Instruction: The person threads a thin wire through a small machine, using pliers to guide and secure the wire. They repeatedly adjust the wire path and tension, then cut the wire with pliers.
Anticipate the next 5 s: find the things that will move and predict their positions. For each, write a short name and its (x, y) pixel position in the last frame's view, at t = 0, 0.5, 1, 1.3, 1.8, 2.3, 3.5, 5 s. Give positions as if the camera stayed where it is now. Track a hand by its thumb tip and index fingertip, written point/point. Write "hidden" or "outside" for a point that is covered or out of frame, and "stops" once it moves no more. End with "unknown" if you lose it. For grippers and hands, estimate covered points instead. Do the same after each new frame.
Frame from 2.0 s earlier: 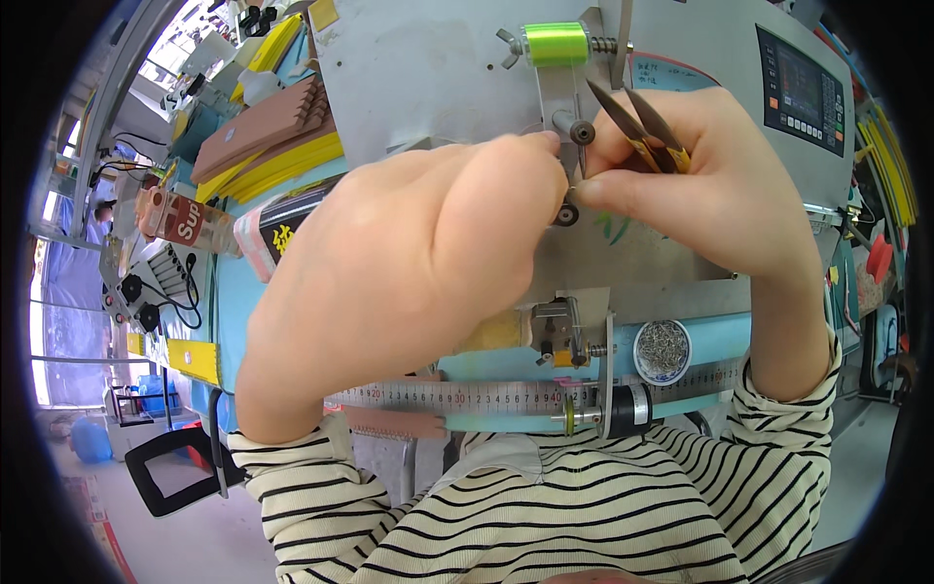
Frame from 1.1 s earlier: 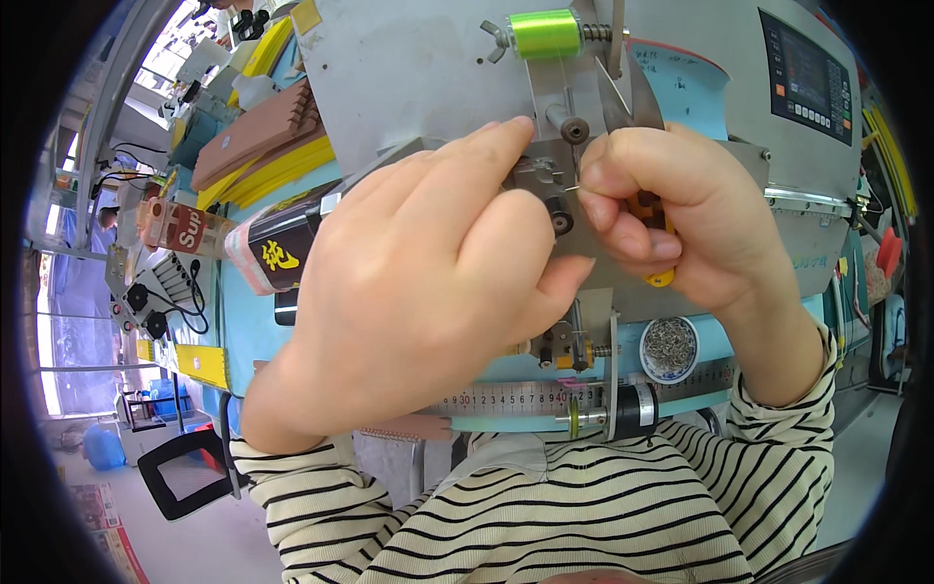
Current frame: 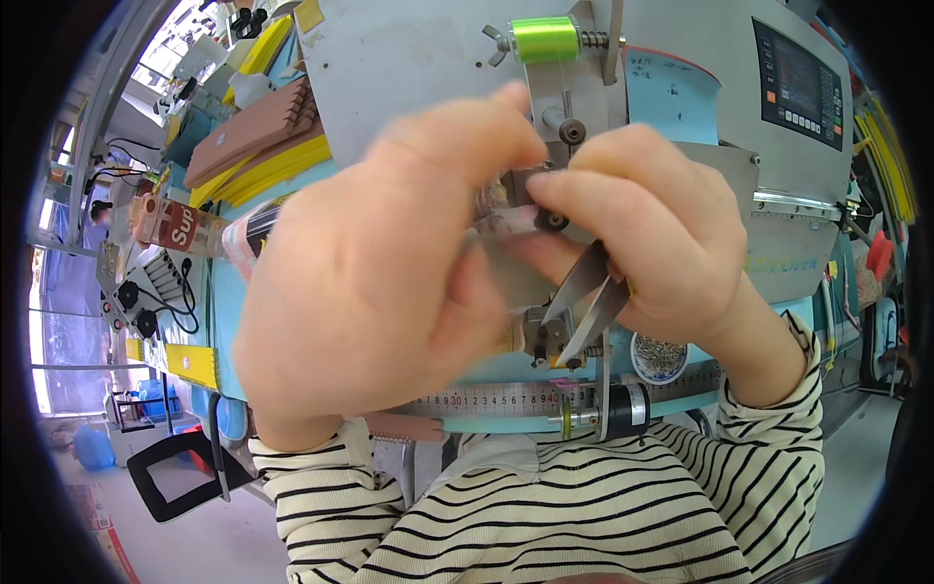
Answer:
yellow-handled thread snips: (606, 280) (651, 191) (663, 225) (660, 233) (655, 205) (821, 301) (742, 151) (598, 314)
white tape-wrapped spindle with clamp head: (493, 197) (510, 186) (497, 192) (494, 195) (473, 202) stops
left hand: (450, 235)/(489, 159) (430, 228)/(475, 139) (429, 231)/(435, 180) (434, 230)/(441, 176) (435, 215)/(450, 152) (478, 248)/(460, 231) (544, 3)/outside (465, 291)/(486, 279)
right hand: (548, 239)/(564, 188) (609, 198)/(589, 174) (587, 195)/(586, 187) (593, 194)/(591, 187) (602, 174)/(604, 167) (741, 257)/(740, 182) (681, 131)/(671, 125) (614, 340)/(595, 287)

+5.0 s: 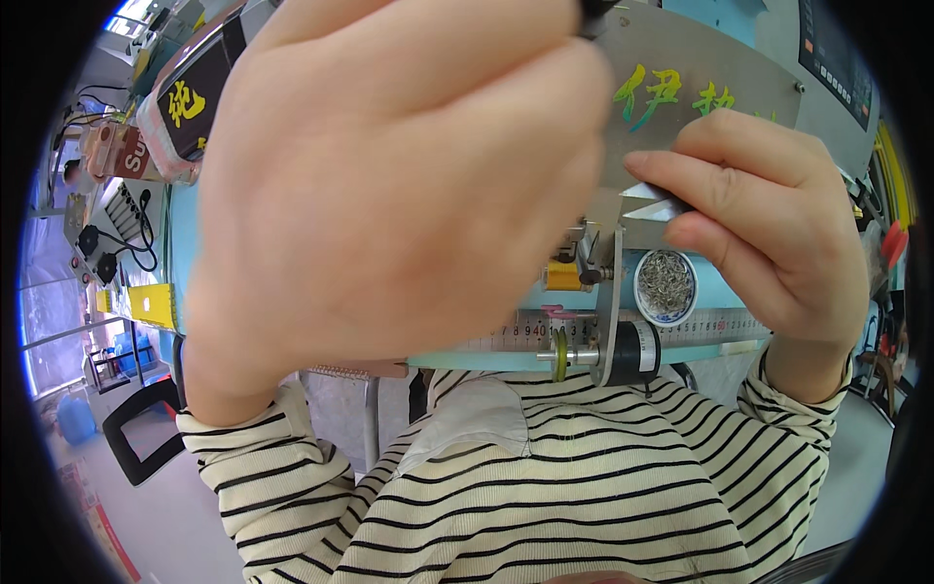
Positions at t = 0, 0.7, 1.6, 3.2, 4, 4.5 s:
yellow-handled thread snips: (664, 204) hidden (775, 140) (737, 109) (739, 102) (727, 99)
thin wire: hidden hidden hidden (655, 42) (621, 36) (597, 33)
left hand: (474, 146)/(525, 102) (491, 125)/(533, 95) outside (646, 134)/(669, 162) (436, 3)/outside (416, 36)/(334, 43)
right hand: (683, 244)/(662, 167) (725, 264)/(713, 262) (787, 164)/(744, 105) (730, 9)/(672, 95) (734, 23)/(675, 114) outside/(656, 115)

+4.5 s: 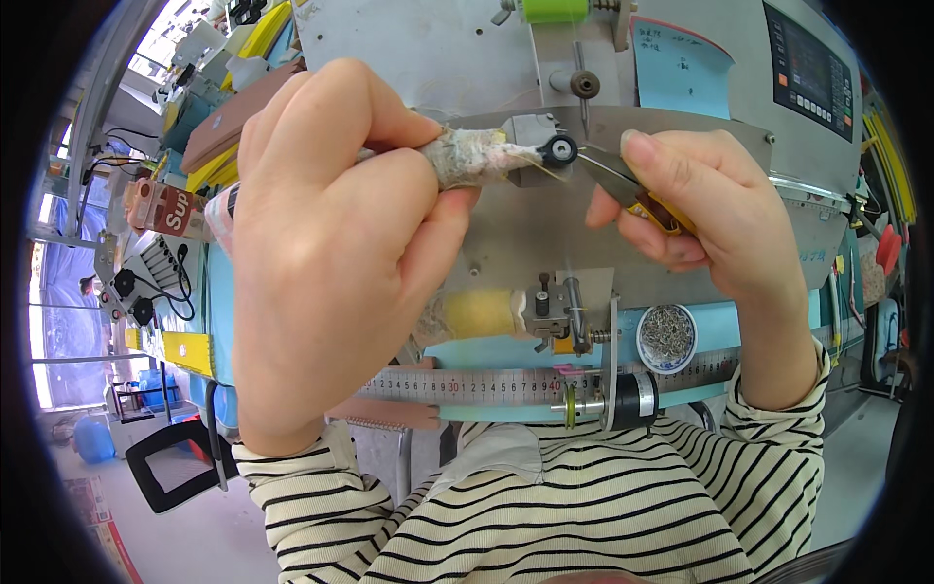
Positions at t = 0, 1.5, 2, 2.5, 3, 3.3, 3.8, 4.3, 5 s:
yellow-handled thread snips: (645, 201) (641, 201) (748, 273) (787, 266) (821, 308) (819, 332) (816, 364) (710, 406) (798, 445)
left hand: (433, 193)/(388, 218) (410, 197)/(366, 218) (496, 96)/(482, 72) (439, 156)/(478, 135) (515, 157)/(528, 112) (520, 145)/(575, 60) (493, 301)/(517, 244) (602, 473)/(589, 463) (641, 513)/(654, 499)
right hand: (625, 123)/(597, 220) (629, 140)/(608, 228) (763, 228)/(689, 271) (828, 220)/(745, 254) (843, 313)/(791, 285) (840, 328)/(801, 310) (830, 364)/(801, 338) (714, 387)/(713, 374) (756, 431)/(765, 420)

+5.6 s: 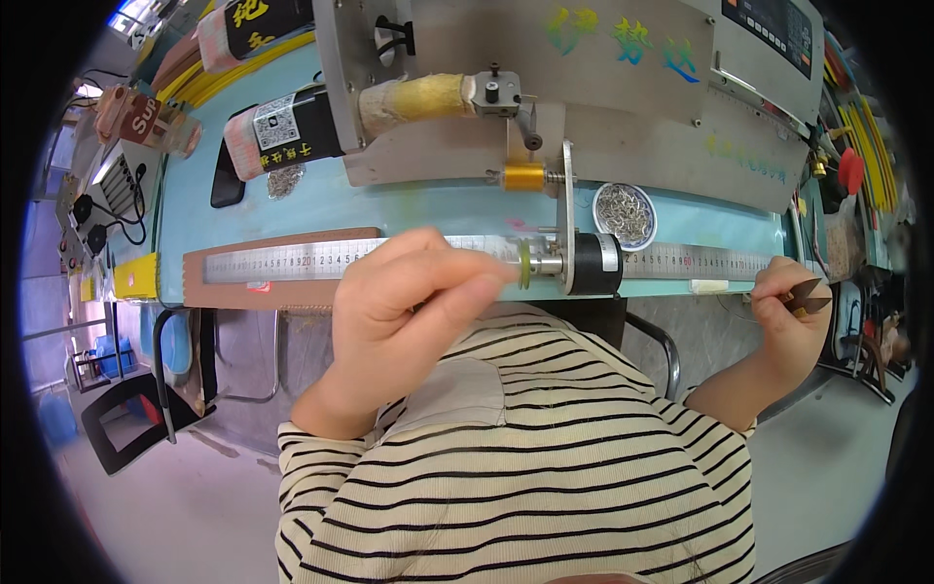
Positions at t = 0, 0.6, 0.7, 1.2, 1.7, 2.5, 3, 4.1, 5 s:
yellow-handled thread snips: (800, 299) (744, 290) (745, 282) (701, 288) (787, 277) (792, 357) (784, 344) (790, 287) (706, 23)
left hand: (485, 292)/(494, 265) (611, 302)/(601, 100) (527, 226)/(458, 41) (603, 263)/(648, 188) (424, 234)/(456, 170) (260, 474)/(206, 521) (347, 473)/(362, 428) (453, 209)/(439, 195) (458, 43)/(452, 26)
right hand: (747, 297)/(754, 290) (681, 281)/(694, 274) (682, 275)/(694, 268) (649, 306)/(654, 266) (742, 287)/(743, 262) (743, 386)/(758, 332) (738, 350)/(737, 340) (794, 266)/(785, 259) (602, 20)/(609, 4)

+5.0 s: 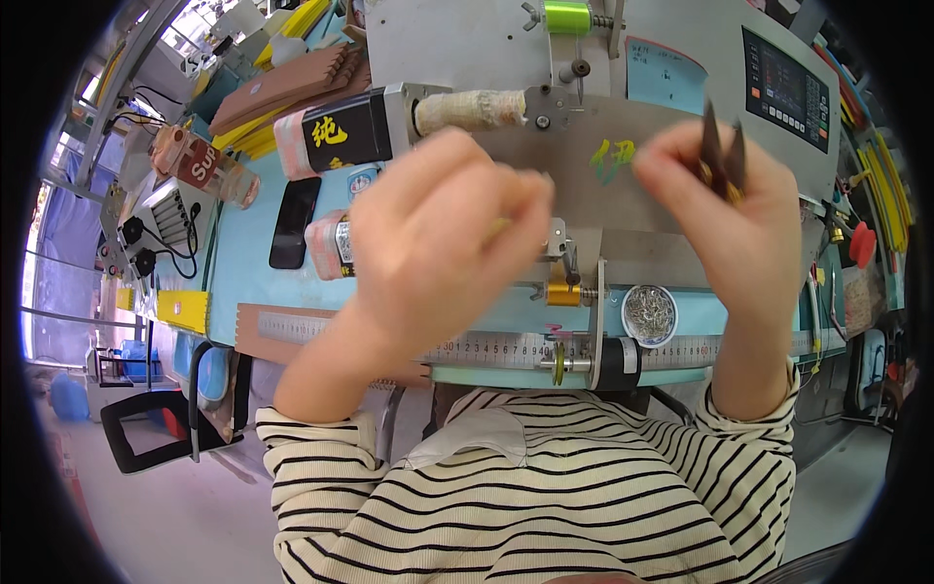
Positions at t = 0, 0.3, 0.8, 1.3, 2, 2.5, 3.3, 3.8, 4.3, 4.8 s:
yellow-handled thread snips: (724, 172) (682, 123) (659, 94) (776, 377) (900, 242) (619, 471) (685, 291) (640, 308) (603, 321) (591, 320)
white tape-wrapped spindle with clamp head: (482, 108) (482, 108) (500, 108) (518, 113) (479, 110) stops
left hand: (519, 196)/(517, 194) (527, 181)/(514, 177) (470, 128)/(500, 42) (448, 138)/(473, 75) (407, 115)/(419, 48) (679, 425)/(733, 355) (541, 382)/(579, 347) (580, 469)/(591, 460) (489, 255)/(494, 243) (493, 261)/(503, 222)
right hand: (637, 175)/(644, 156) (621, 114)/(635, 126) (605, 84)/(612, 89) (724, 370)/(737, 356) (886, 229)/(884, 230) (611, 435)/(604, 413) (659, 289)/(665, 247) (575, 284)/(568, 228) (590, 303)/(581, 257) (586, 298)/(571, 253)

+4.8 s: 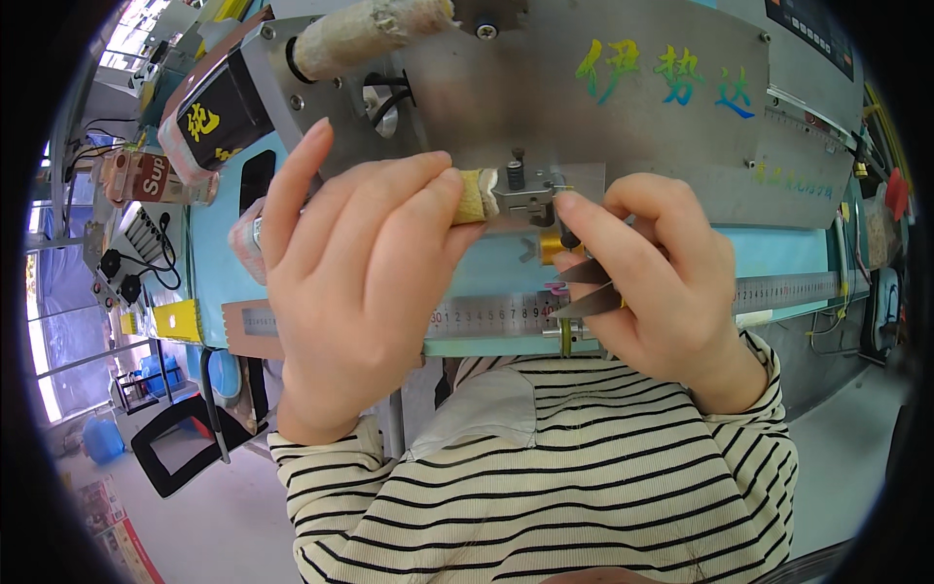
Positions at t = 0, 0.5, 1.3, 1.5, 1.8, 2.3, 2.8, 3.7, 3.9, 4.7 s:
yellow-handled thread snips: (601, 289) (718, 215) (821, 297) (830, 289) (811, 270) (808, 264) (807, 265) (777, 307) (710, 342) (618, 273)
yellow tape-wrapped spindle with clamp head: (470, 196) (456, 198) (443, 202) (443, 202) (443, 202) (443, 202) (443, 202) (443, 202) (443, 202) (475, 195)
left hand: (459, 225)/(457, 174) (426, 183)/(438, 143) (390, 194)/(401, 167) (369, 183)/(380, 160) (280, 235)/(265, 238) (311, 224)/(289, 225) (311, 222)/(282, 223) (341, 225)/(309, 207) (407, 237)/(403, 152) (425, 232)/(425, 185)
right hand: (592, 254)/(565, 202) (665, 173)/(679, 160) (796, 250)/(812, 225) (819, 247)/(824, 228) (805, 240)/(800, 229) (798, 239)/(792, 229) (797, 239)/(791, 230) (782, 309)/(752, 262) (671, 366)/(676, 295) (604, 280)/(597, 203)

